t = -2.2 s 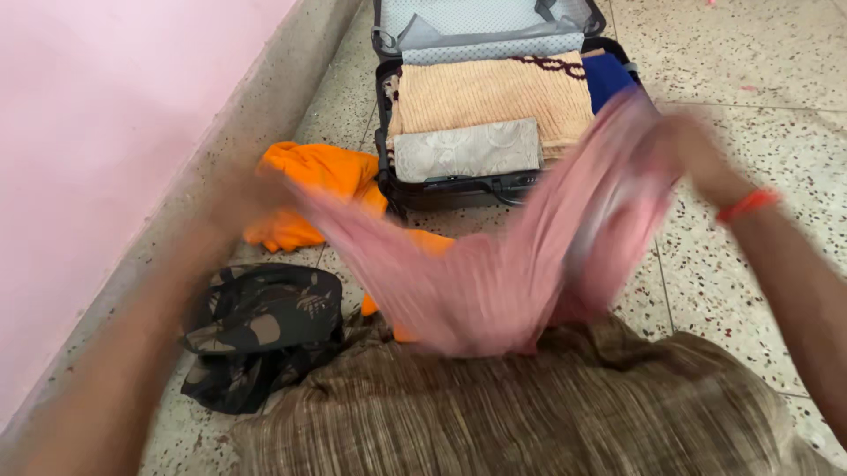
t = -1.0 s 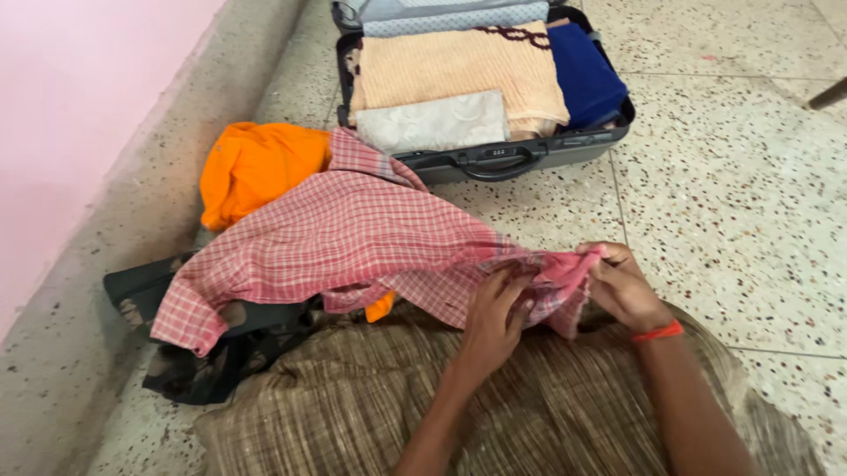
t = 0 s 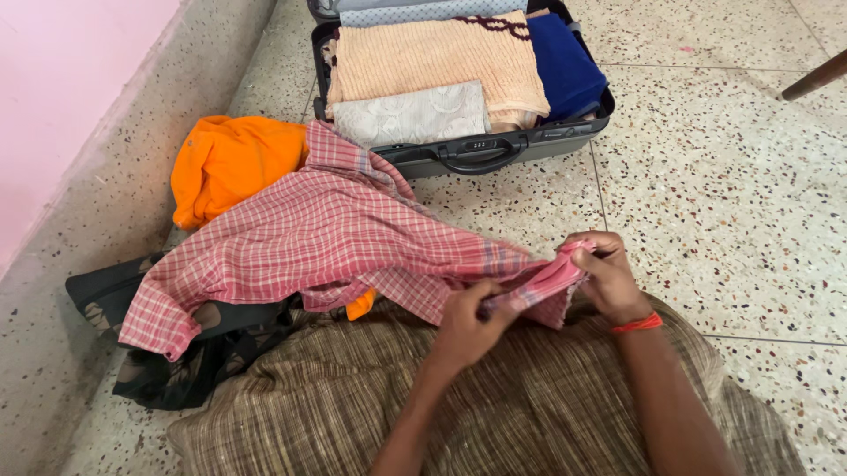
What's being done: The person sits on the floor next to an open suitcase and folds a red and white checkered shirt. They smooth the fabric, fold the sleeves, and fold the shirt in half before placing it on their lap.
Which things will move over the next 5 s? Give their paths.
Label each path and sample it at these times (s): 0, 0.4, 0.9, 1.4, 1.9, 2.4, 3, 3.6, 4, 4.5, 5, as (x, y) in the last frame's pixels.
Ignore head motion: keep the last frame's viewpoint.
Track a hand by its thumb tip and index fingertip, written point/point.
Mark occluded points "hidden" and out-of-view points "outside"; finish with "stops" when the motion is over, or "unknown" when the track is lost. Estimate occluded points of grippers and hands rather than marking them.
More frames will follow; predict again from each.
left hand: (514, 309)/(504, 314) (486, 294)/(475, 309) (454, 278)/(426, 246) (456, 274)/(458, 268) (443, 277)/(445, 260) (474, 307)/(464, 289) (461, 297)/(468, 285) (446, 277)/(442, 270) (426, 282)/(434, 263) (468, 291)/(464, 279) (418, 281)/(419, 266)
right hand: (572, 252)/(567, 253) (607, 256)/(604, 250) (600, 277)/(599, 264) (609, 220)/(608, 217) (593, 221)/(598, 215) (618, 218)/(615, 207) (626, 217)/(626, 204) (619, 212)/(619, 203) (610, 215)/(609, 206) (612, 221)/(590, 230) (510, 275)/(510, 262)

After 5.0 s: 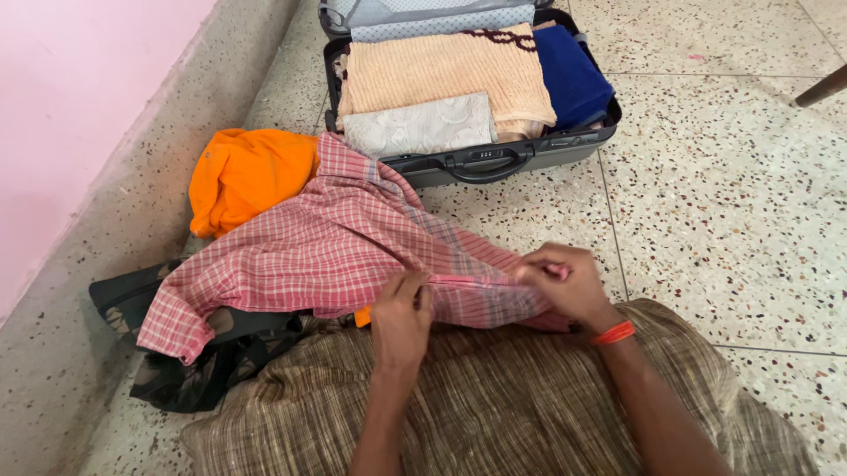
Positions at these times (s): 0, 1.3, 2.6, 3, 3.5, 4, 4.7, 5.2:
left hand: (423, 287)/(424, 272) (417, 278)/(424, 271) (450, 293)/(444, 283) (452, 291)/(448, 289) (440, 304)/(424, 299) (447, 306)/(442, 308) (478, 310)/(465, 289) (467, 289)/(466, 300)
right hand: (514, 281)/(514, 268) (529, 267)/(522, 258) (524, 274)/(515, 266) (528, 270)/(522, 262) (529, 270)/(524, 259) (540, 260)/(537, 244) (548, 254)/(546, 238) (549, 255)/(546, 238)

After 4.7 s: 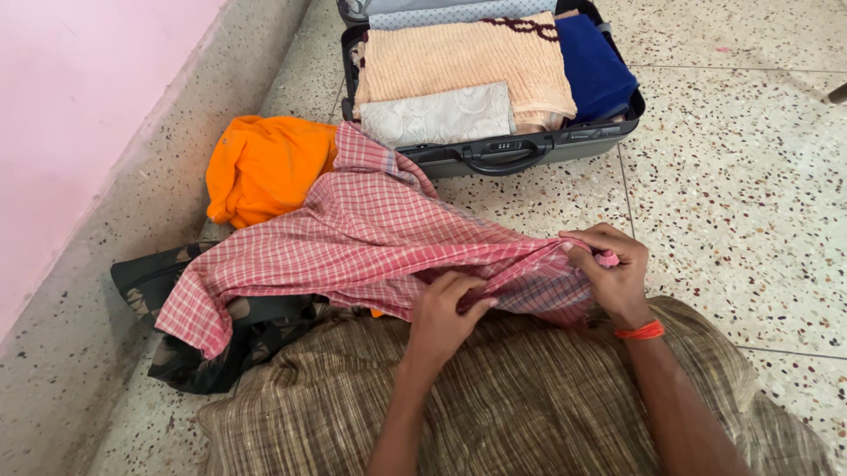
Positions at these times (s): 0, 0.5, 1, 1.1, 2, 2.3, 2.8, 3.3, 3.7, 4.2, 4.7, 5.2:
red and white checkered cloth: (377, 241) (377, 240) (376, 240) (379, 240) (378, 244) (376, 270) (382, 263) (422, 168) (407, 244) (409, 238) stops
left hand: (494, 304)/(481, 282) (483, 282)/(482, 294) (476, 288)/(478, 279) (454, 283)/(456, 269) (424, 277)/(432, 266) (414, 355)/(420, 336) (358, 296)/(356, 271) (372, 211)/(371, 202) (403, 304)/(407, 292) (374, 290)/(368, 293) (394, 286)/(392, 271) (364, 293)/(364, 282)
right hand: (567, 249)/(565, 233) (567, 249)/(566, 232) (569, 252)/(566, 234) (567, 253)/(565, 234) (553, 259)/(546, 244) (520, 316)/(511, 305) (523, 214)/(514, 206) (657, 161)/(655, 164) (628, 234)/(623, 230) (614, 239)/(612, 225) (625, 237)/(623, 223) (629, 235)/(631, 220)

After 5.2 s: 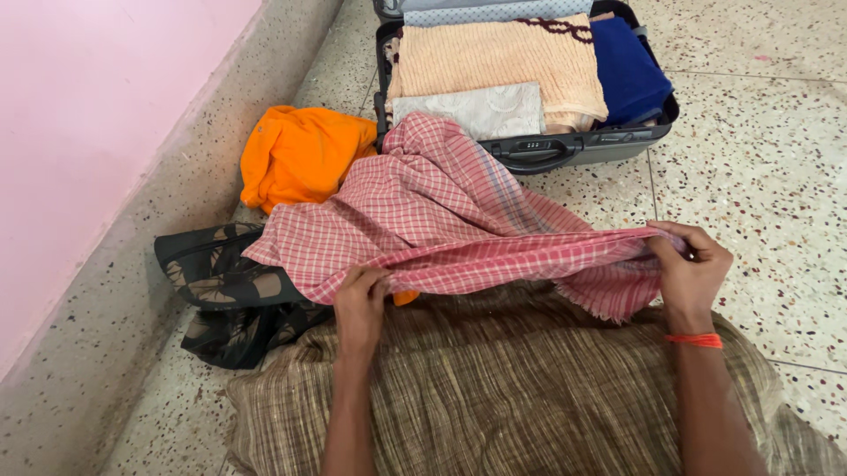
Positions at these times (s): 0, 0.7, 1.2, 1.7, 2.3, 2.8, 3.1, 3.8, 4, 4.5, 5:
red and white checkered cloth: (430, 225) (429, 223) (429, 251) (433, 259) (481, 165) (446, 233) (445, 226) (443, 222) (444, 222) (443, 236) (441, 238)
left hand: (384, 280)/(385, 270) (376, 270)/(375, 259) (380, 339)/(378, 332) (377, 356)/(401, 353) (376, 260)/(380, 246) (458, 308)/(455, 296) (473, 314)/(474, 300) (322, 295)/(319, 271) (306, 293)/(310, 274) (302, 313)/(322, 311) (316, 374)/(324, 374)
right hand: (653, 237)/(656, 223) (650, 243)/(655, 228) (592, 299)/(580, 292) (577, 319)/(560, 308) (752, 188)/(736, 168) (553, 278)/(540, 288) (477, 333)/(477, 302) (571, 249)/(564, 239) (587, 239)/(588, 231) (557, 256)/(555, 243) (579, 244)/(579, 234)

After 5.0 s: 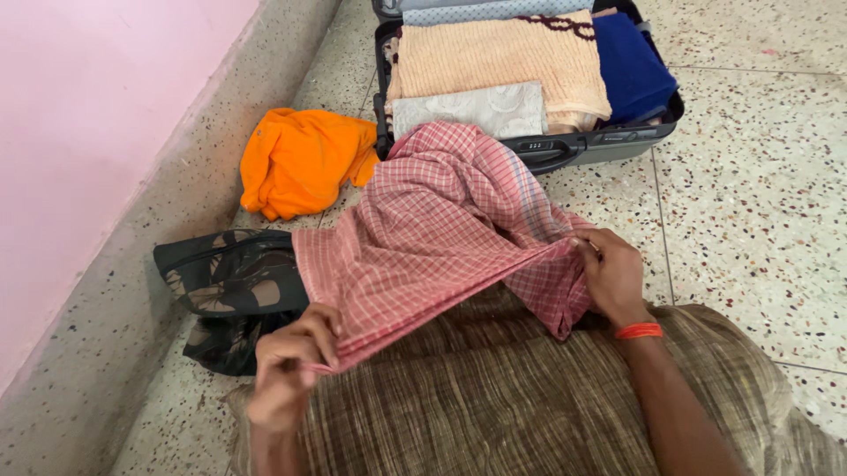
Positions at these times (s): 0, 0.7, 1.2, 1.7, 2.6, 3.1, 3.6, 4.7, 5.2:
red and white checkered cloth: (439, 238) (435, 270) (430, 258) (389, 83) (447, 213) (456, 237) (465, 220) stops
left hand: (314, 379)/(323, 378) (322, 422)/(317, 396) (322, 211)/(315, 202) (140, 227)/(136, 214) (245, 320)/(210, 333) (164, 372)/(167, 369) (449, 279)/(430, 276) (487, 294)/(473, 275) (473, 288)/(467, 275)
right hand: (580, 241)/(580, 231) (513, 350)/(509, 333) (551, 229)/(559, 209) (629, 100)/(602, 78) (672, 237)/(664, 220) (722, 231)/(728, 226) (526, 286)/(517, 268) (500, 300)/(503, 245) (504, 295)/(496, 268)

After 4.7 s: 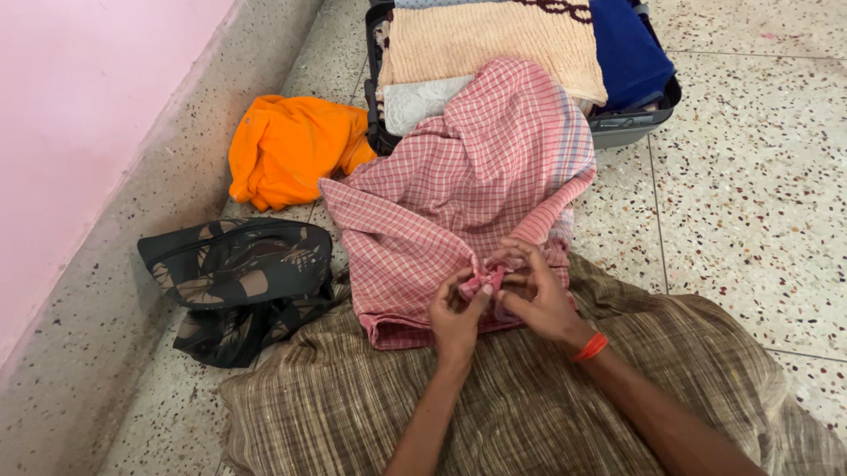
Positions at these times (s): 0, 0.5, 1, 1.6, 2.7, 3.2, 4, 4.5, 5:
left hand: (486, 287)/(472, 269) (472, 282)/(465, 269) (484, 289)/(481, 279) (493, 293)/(484, 291) (489, 302)/(479, 280) (484, 300)/(467, 284) (487, 306)/(465, 278) (478, 304)/(466, 272) (475, 266)/(492, 254)
right hand: (499, 294)/(502, 238) (503, 289)/(495, 261) (513, 282)/(505, 265) (511, 294)/(499, 282) (510, 275)/(515, 261) (494, 299)/(493, 290) (501, 288)/(493, 288) (514, 306)/(516, 301) (535, 344)/(510, 298)

